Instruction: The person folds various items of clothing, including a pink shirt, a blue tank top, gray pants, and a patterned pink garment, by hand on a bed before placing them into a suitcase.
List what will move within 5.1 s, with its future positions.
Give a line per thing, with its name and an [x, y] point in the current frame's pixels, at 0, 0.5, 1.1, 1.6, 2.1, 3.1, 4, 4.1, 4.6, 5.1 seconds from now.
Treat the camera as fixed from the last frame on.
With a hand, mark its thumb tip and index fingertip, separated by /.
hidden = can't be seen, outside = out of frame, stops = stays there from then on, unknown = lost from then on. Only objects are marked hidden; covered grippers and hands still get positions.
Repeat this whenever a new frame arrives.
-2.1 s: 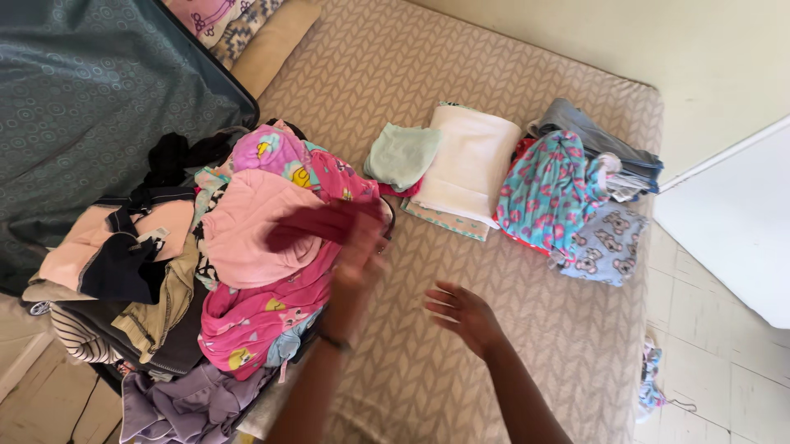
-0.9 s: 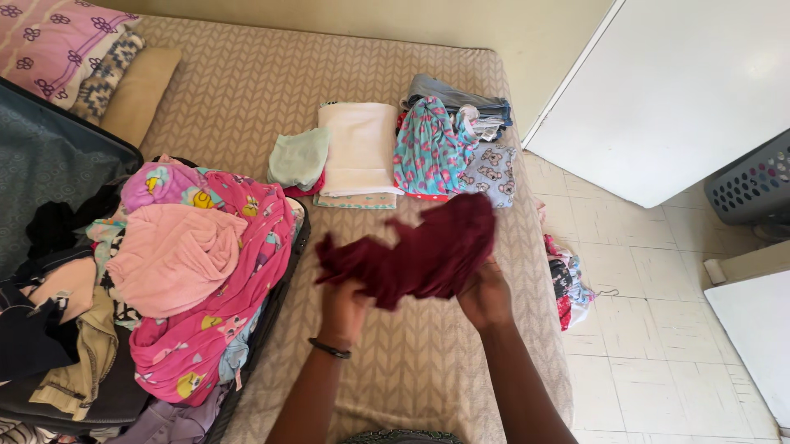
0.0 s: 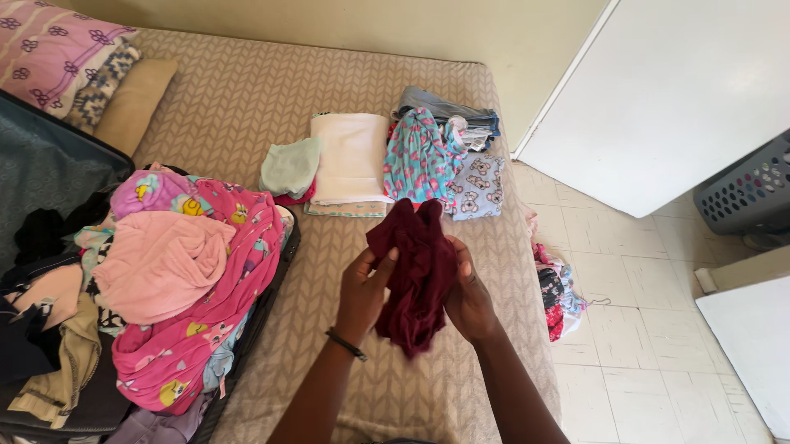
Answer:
maroon long-sleeved top: [416, 271] [413, 262] [408, 267] [399, 270] [405, 267] [411, 280] [415, 237] [414, 241] [413, 273] [426, 239]
left hand: [396, 253]/[402, 250] [374, 251]/[377, 243] [320, 234]/[328, 225] [310, 223]/[321, 228] [304, 214]/[317, 209] [312, 242]/[329, 247] [419, 246]/[415, 220] [409, 242]/[413, 220] [381, 252]/[393, 226] [397, 280]/[398, 253]
right hand: [467, 262]/[441, 239] [440, 263]/[433, 256] [510, 230]/[499, 223] [505, 230]/[494, 232] [486, 233]/[473, 229] [515, 243]/[505, 242] [431, 247]/[414, 232] [435, 243]/[417, 229] [424, 238]/[433, 223] [434, 215]/[443, 203]

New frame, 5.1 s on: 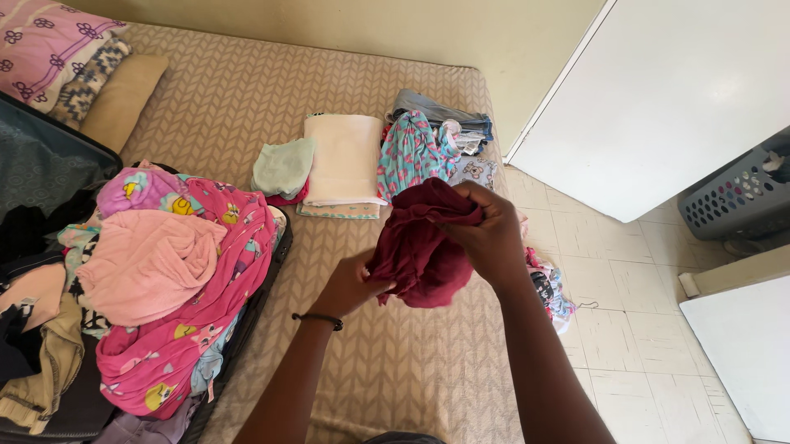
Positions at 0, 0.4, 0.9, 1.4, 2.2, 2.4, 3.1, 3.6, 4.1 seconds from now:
maroon long-sleeved top: [423, 244] [437, 244] [395, 245] [390, 328] [399, 346] [402, 339] [395, 311] [341, 242] [291, 171]
left hand: [392, 286]/[394, 259] [350, 293]/[348, 283] [284, 243]/[285, 232] [289, 352]/[290, 345] [379, 431]/[408, 406] [391, 416]/[405, 390] [367, 337]/[365, 326] [322, 278]/[316, 269] [301, 300]/[293, 291]
right hand: [433, 221]/[442, 209] [461, 189]/[471, 188] [480, 256]/[478, 253] [416, 386]/[411, 377] [418, 429]/[410, 422] [402, 381]/[401, 391] [414, 334]/[437, 315] [349, 224]/[344, 225] [355, 199]/[353, 205]

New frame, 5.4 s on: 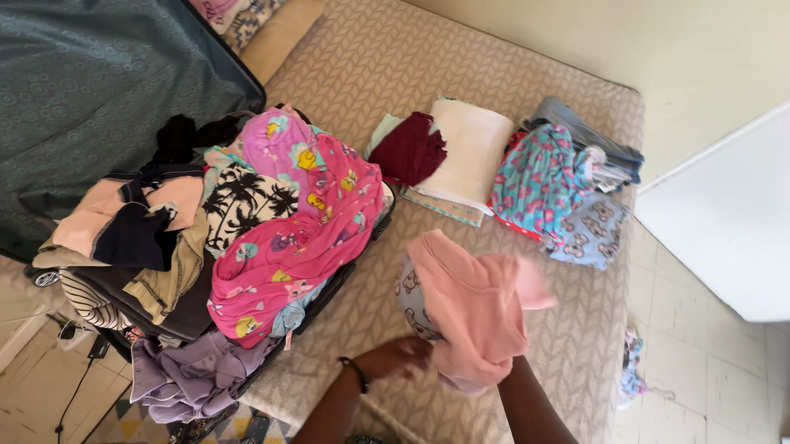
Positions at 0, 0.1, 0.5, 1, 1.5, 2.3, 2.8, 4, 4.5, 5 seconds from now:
light pink top with koala panel: [472, 308] [475, 314] [452, 318] [479, 325] [469, 334] [500, 350] [499, 340] [470, 317] [453, 352] [486, 322]
left hand: [430, 357]/[436, 353] [413, 330]/[423, 332] [397, 313]/[404, 298] [389, 313]/[391, 274] [392, 276]/[381, 253] [470, 338]/[473, 311] [381, 273]/[395, 270] [479, 314]/[483, 285] [463, 321]/[484, 313] [456, 349]/[453, 320]
right hand: [486, 282]/[463, 267] [497, 298]/[474, 281] [536, 326]/[512, 302] [592, 350]/[563, 320] [563, 370]/[539, 343] [518, 331]/[502, 312] [572, 347]/[563, 330] [497, 336]/[486, 310] [518, 343]/[553, 283] [540, 332]/[549, 300]

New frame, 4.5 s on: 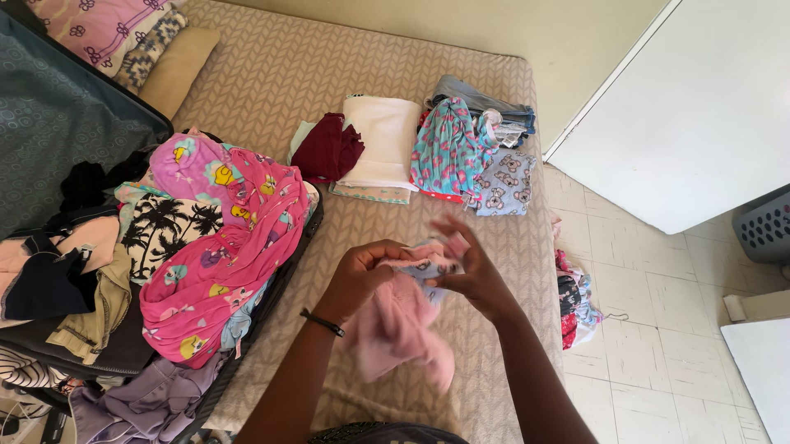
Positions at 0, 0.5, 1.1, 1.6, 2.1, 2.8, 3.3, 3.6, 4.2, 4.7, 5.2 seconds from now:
light pink top with koala panel: [401, 311] [424, 276] [448, 294] [469, 265] [471, 300] [381, 228] [396, 308] [412, 306] [406, 321] [405, 315] [476, 216]
left hand: [389, 271]/[404, 259] [392, 299]/[386, 276] [387, 346]/[387, 328] [418, 331]/[421, 314] [407, 326]/[413, 313] [292, 231]/[298, 218] [304, 295]/[306, 287] [391, 279]/[405, 264] [369, 307]/[377, 312] [389, 326]/[383, 313] [440, 219]/[435, 213]
right hand: [436, 274]/[455, 217] [446, 256]/[446, 227] [522, 246]/[514, 212] [529, 212]/[534, 187] [539, 249]/[533, 219] [483, 262]/[486, 244] [441, 374]/[419, 353] [433, 402]/[408, 391] [414, 292]/[416, 282] [423, 338]/[430, 334] [509, 222]/[501, 223]

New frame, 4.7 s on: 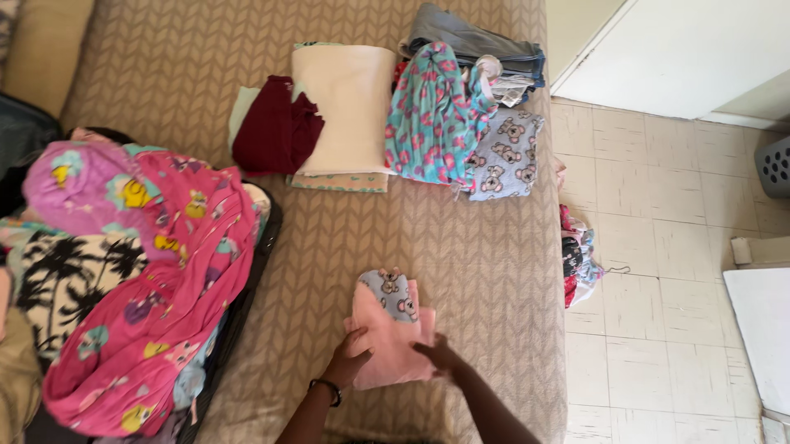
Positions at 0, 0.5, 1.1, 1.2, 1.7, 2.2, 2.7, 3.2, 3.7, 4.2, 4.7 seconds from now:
light pink top with koala panel: [391, 331] [473, 219] [513, 162] stops
hot pink patterned onesie: [154, 308] [154, 308] [154, 308] [154, 308] [154, 308] [154, 308] [194, 264] [316, 313] [376, 386] [404, 339] [436, 325]
left hand: [373, 350]/[366, 330] [428, 248]/[423, 229] [363, 272]/[371, 273] [350, 277]/[360, 277] [319, 295]/[336, 283] [135, 348]/[112, 349] [179, 324]/[172, 328] [367, 430]/[391, 419] [277, 344]/[318, 330] [379, 398]/[383, 364] [355, 421]/[359, 378]
right hand: [412, 359]/[420, 347] [516, 227]/[505, 225] [533, 190]/[529, 185] [510, 202]/[506, 197] [394, 259]/[368, 255] [308, 336]/[284, 335] [320, 339]/[298, 333] [388, 352]/[356, 341] [429, 415]/[390, 386] [487, 359]/[448, 332] [496, 350]/[463, 319]

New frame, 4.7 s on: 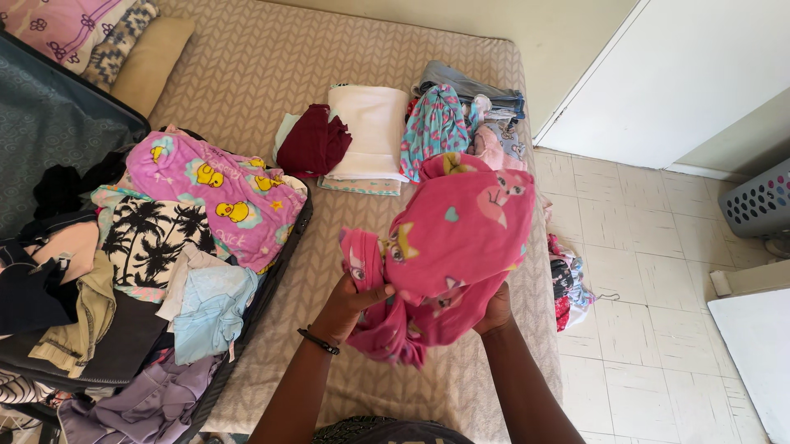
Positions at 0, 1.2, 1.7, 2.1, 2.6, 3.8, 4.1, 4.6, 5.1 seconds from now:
hot pink patterned onesie: [444, 253] [400, 263] [402, 262] [409, 278] [398, 266] [387, 290] [395, 276] [399, 160] [381, 214]
left hand: [389, 289]/[391, 269] [341, 262]/[362, 266] [294, 254]/[320, 255] [361, 257]/[343, 235] [397, 229]/[392, 211] [371, 273]/[376, 233] [358, 250]/[359, 240] [242, 20]/[251, 18] [379, 123]/[393, 133]
right hand: [491, 269]/[465, 254] [414, 308]/[410, 280] [485, 256]/[483, 250] [472, 266]/[465, 246] [462, 228]/[463, 212] [459, 228]/[450, 224] [498, 201]/[488, 197] [608, 85]/[600, 84] [466, 122]/[461, 123]

